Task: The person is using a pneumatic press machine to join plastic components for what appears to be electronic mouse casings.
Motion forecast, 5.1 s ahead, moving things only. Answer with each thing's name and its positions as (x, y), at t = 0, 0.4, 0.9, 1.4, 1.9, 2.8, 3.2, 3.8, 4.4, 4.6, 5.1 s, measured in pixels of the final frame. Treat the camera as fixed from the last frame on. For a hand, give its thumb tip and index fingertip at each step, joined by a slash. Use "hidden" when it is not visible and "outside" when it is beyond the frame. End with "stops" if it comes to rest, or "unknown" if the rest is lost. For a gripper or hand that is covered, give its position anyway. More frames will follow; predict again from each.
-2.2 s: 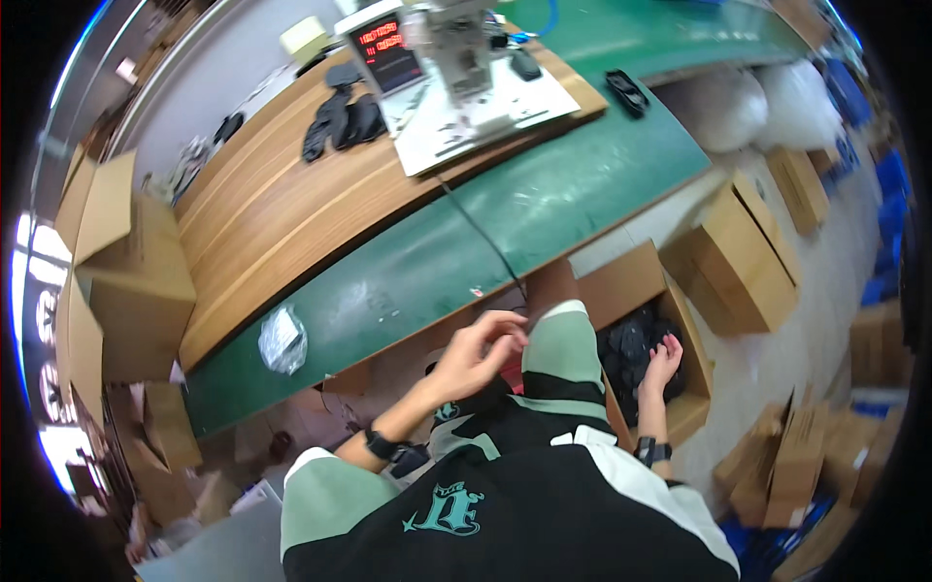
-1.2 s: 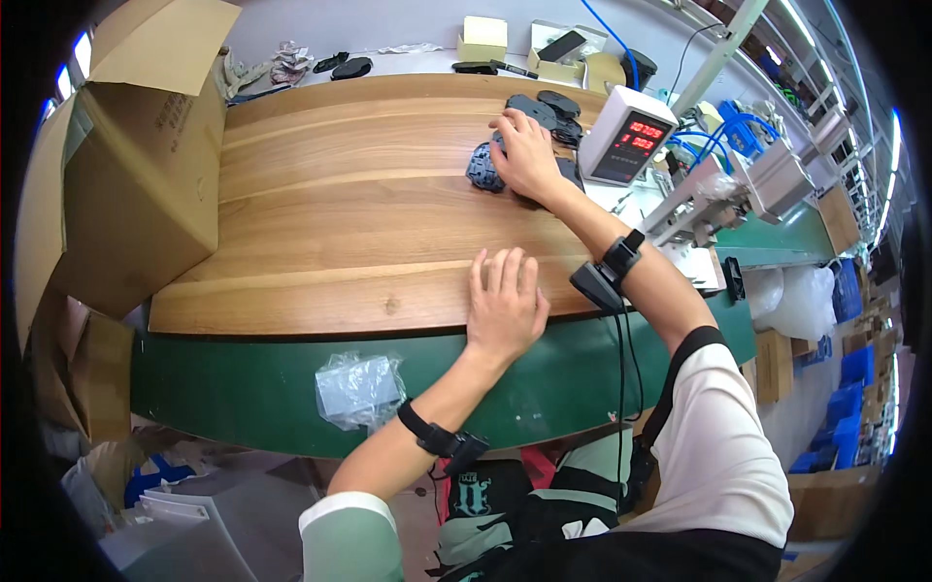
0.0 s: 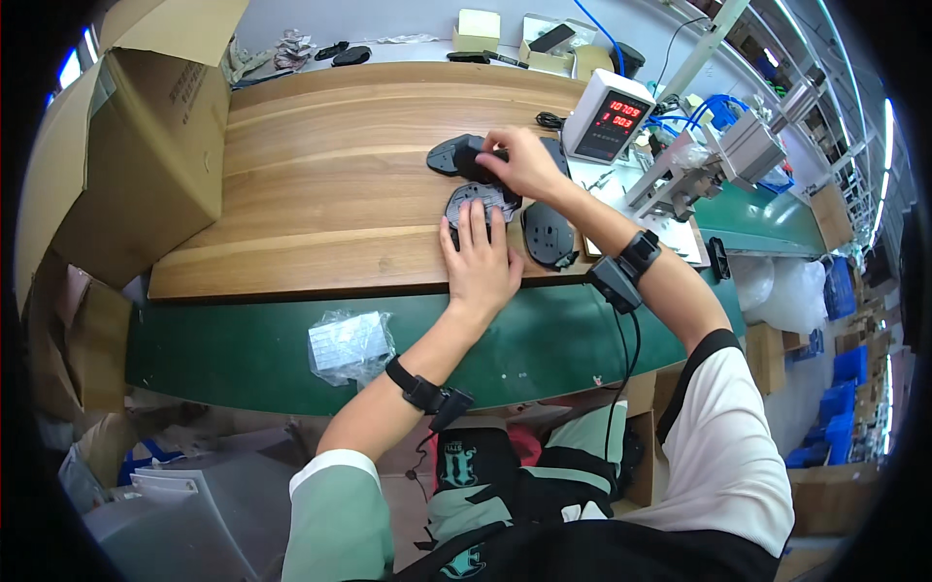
black plastic mouse base plate: (478, 157) (644, 252) (677, 316) (691, 273) (662, 233) (657, 235) (656, 237) (652, 241) (665, 242) (647, 318) (655, 320)
black plastic mouse base plate: (478, 205) (487, 217) (495, 213) (492, 206) (491, 207) (506, 238) (491, 223) (496, 239) (640, 230) (652, 239) (648, 229)
left hand: (508, 251)/(491, 208) (497, 244)/(490, 214) (487, 221)/(479, 188) (478, 220)/(467, 186) (477, 225)/(474, 198) (468, 239)/(480, 223) (455, 225)/(464, 200) (480, 246)/(496, 211) (607, 262)/(635, 243) (635, 265)/(659, 248) (638, 254)/(658, 233)
right hand: (481, 156)/(489, 151) (656, 241)/(658, 236) (678, 319)/(688, 311) (690, 291)/(693, 279) (668, 251)/(663, 232) (659, 264)/(658, 247) (656, 265)/(657, 248) (652, 268)/(653, 254) (668, 265)/(667, 251) (646, 336)/(652, 318) (663, 301)/(681, 267)

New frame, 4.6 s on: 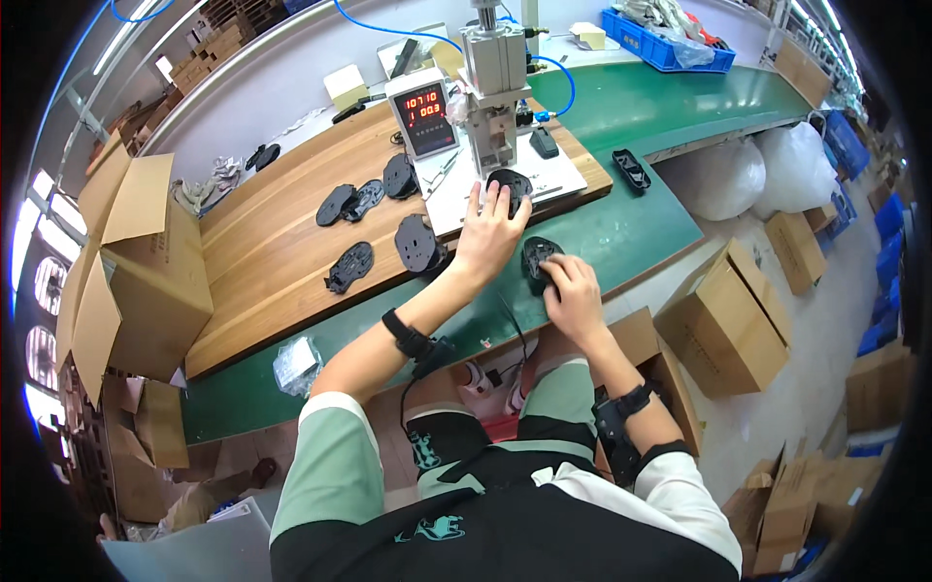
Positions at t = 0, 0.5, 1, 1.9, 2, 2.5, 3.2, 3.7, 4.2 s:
black plastic mouse base plate: (508, 191) (503, 183) (516, 187) (516, 189) (517, 189) (518, 189) (522, 181) (577, 245) (589, 243)
black plastic mouse base plate: (415, 242) (415, 242) (415, 242) (377, 223) (382, 226) (404, 233) (486, 201) (506, 185) (512, 187)
left hand: (504, 222)/(521, 195) (507, 210)/(518, 181) (484, 213)/(479, 174) (386, 233)/(375, 220) (392, 235)/(385, 224) (402, 243)/(394, 220) (480, 231)/(489, 204) (503, 206)/(514, 183) (453, 242)/(442, 207)
right hand: (551, 283)/(545, 263) (546, 243)/(540, 203) (531, 204)/(515, 188) (537, 209)/(516, 192) (537, 209)/(516, 193) (541, 209)/(518, 191) (544, 197)/(523, 175) (573, 263)/(570, 229) (524, 206)/(511, 195)

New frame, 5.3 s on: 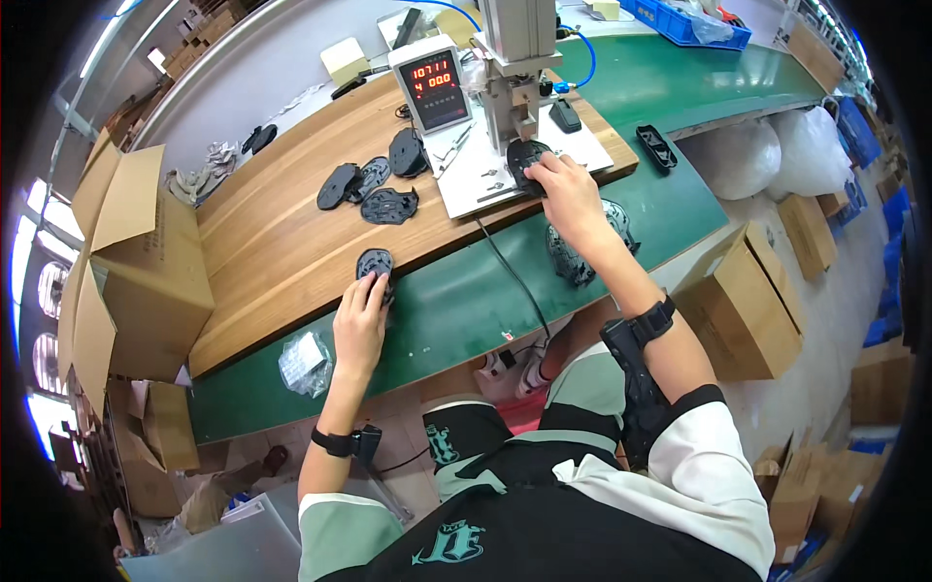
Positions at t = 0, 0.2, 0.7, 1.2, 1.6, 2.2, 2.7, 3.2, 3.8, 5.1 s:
black plastic mouse base plate: (529, 164) (526, 164) (536, 155) (597, 228) (595, 218) hidden hidden hidden hidden hidden
black plastic mouse base plate: (374, 271) (379, 274) (477, 198) (529, 161) (528, 158) (531, 162) (530, 164) (529, 164) (532, 161) (528, 266)
black plastic mouse base plate: (389, 205) (389, 205) (389, 205) (389, 205) (389, 205) (389, 205) (389, 205) (403, 236) (463, 180) (528, 163)
left hand: (381, 308)/(383, 273) (382, 313)/(385, 277) (469, 239)/(484, 204) (532, 192)/(545, 164) (521, 192)/(538, 165) (525, 193)/(538, 162) (456, 200)/(434, 163) (415, 272)/(417, 248) (460, 224)/(472, 189) (423, 186)/(415, 150)
right hand: (549, 186)/(535, 177) (547, 184)/(534, 177) (559, 180)/(547, 161) (599, 247)/(595, 223) unknown

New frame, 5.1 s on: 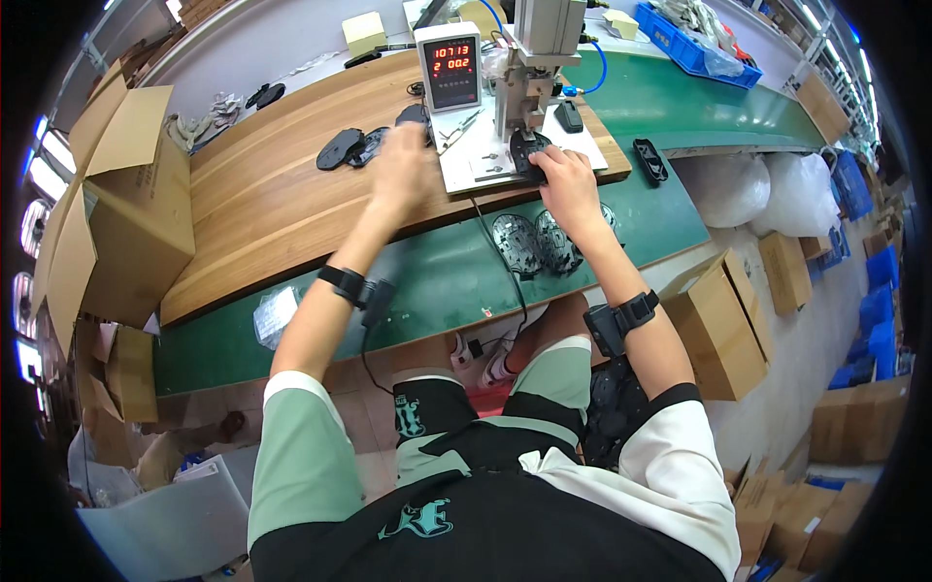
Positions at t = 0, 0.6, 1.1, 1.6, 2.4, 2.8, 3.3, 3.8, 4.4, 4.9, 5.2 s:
black plastic mouse base plate: (530, 154) (529, 156) (530, 156) (538, 154) (544, 228) stops
black plastic mouse base plate: (368, 145) (393, 206) (401, 197) (504, 159) (531, 151) (535, 147) (534, 154) stops
black plastic mouse base plate: (339, 148) (339, 148) (339, 148) (339, 148) (339, 148) (339, 148) (339, 148) (365, 169) (361, 179) (385, 176) (399, 183)
left hand: (426, 162)/(424, 126) (394, 248)/(401, 220) (390, 225)/(404, 200) (493, 193)/(510, 166) (531, 185)/(548, 162) (539, 176)/(552, 146) (443, 157)/(428, 113) (370, 181)/(348, 156) (372, 188)/(360, 147) (390, 186)/(372, 166) (392, 203)/(397, 181)
right hand: (549, 184)/(538, 163) (546, 177)/(535, 163) (546, 176)/(535, 168) (557, 172)/(548, 156) (566, 233)/(564, 206) (552, 189)/(545, 154) (562, 173)/(545, 157) (559, 180)/(542, 162) stops

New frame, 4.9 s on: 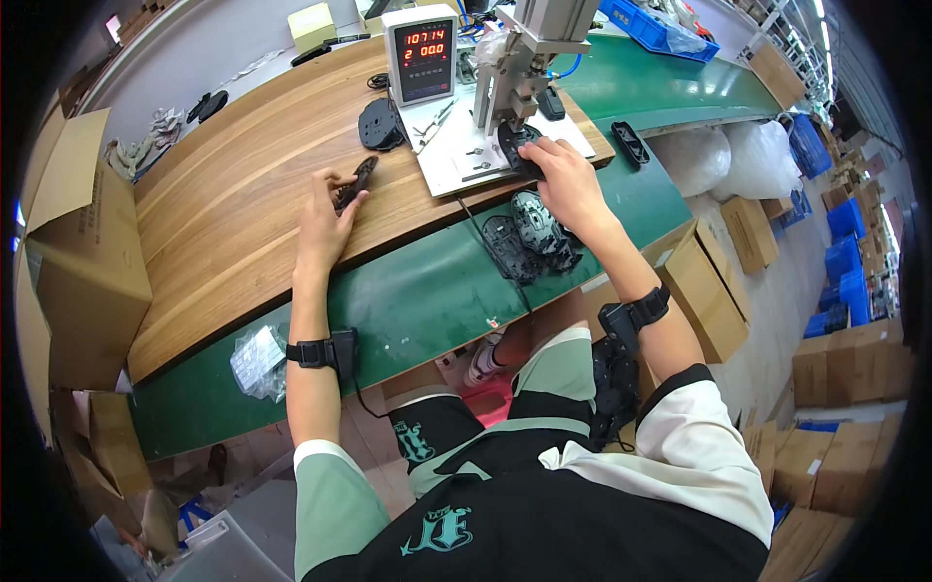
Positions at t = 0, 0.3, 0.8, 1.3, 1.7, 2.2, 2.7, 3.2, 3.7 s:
black plastic mouse base plate: (520, 148) (520, 148) (521, 147) (520, 148) (551, 217) hidden hidden hidden hidden
black plastic mouse base plate: (355, 183) (372, 189) (350, 178) (400, 165) (535, 153) (530, 142) (535, 149) (532, 148) (525, 149)
black plastic mouse base plate: (379, 124) (379, 124) (379, 124) (379, 124) (379, 124) (379, 124) (379, 124) (365, 139) (339, 178)
black plastic mouse base plate: hidden hidden hidden hidden hidden hidden hidden (377, 154) (362, 172)
left hand: (360, 193)/(337, 173) (363, 212)/(367, 186) (354, 194)/(340, 160) (389, 188)/(397, 156) (514, 184)/(541, 159) (521, 171)/(535, 142) (504, 176)/(520, 134) (377, 175)/(360, 149) (341, 171)/(310, 151)
right hand: (548, 174)/(527, 152) (546, 172)/(527, 153) (546, 170)/(527, 151) (546, 170)/(526, 150) (565, 228)/(563, 204) (556, 212)/(563, 169) (540, 171)/(525, 147) (541, 170)/(522, 156) (545, 173)/(524, 156)

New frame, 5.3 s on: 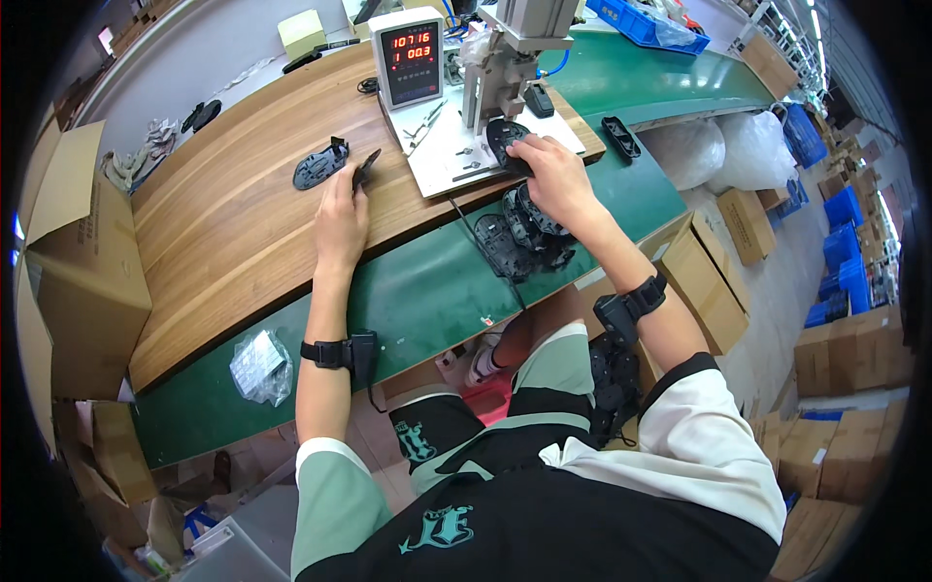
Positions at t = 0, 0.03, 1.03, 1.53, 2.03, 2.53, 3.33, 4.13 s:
black plastic mouse base plate: (510, 145) (509, 146) (576, 199) hidden hidden hidden hidden hidden
black plastic mouse base plate: (366, 170) (366, 167) (511, 140) stops
black plastic mouse base plate: (320, 164) (320, 164) (320, 164) (320, 164) (337, 172) (400, 205) (383, 190) (373, 185)
left hand: (360, 186)/(354, 164) (363, 185)/(359, 161) (514, 169)/(530, 146) (502, 176)/(510, 135) (357, 195)/(336, 167) (404, 237)/(405, 206) (378, 209)/(380, 176) (375, 202)/(367, 166)
right hand: (536, 169)/(515, 150) (536, 168)/(515, 149) (578, 198)/(576, 169) (531, 168)/(517, 143) (534, 169)/(513, 149) stops

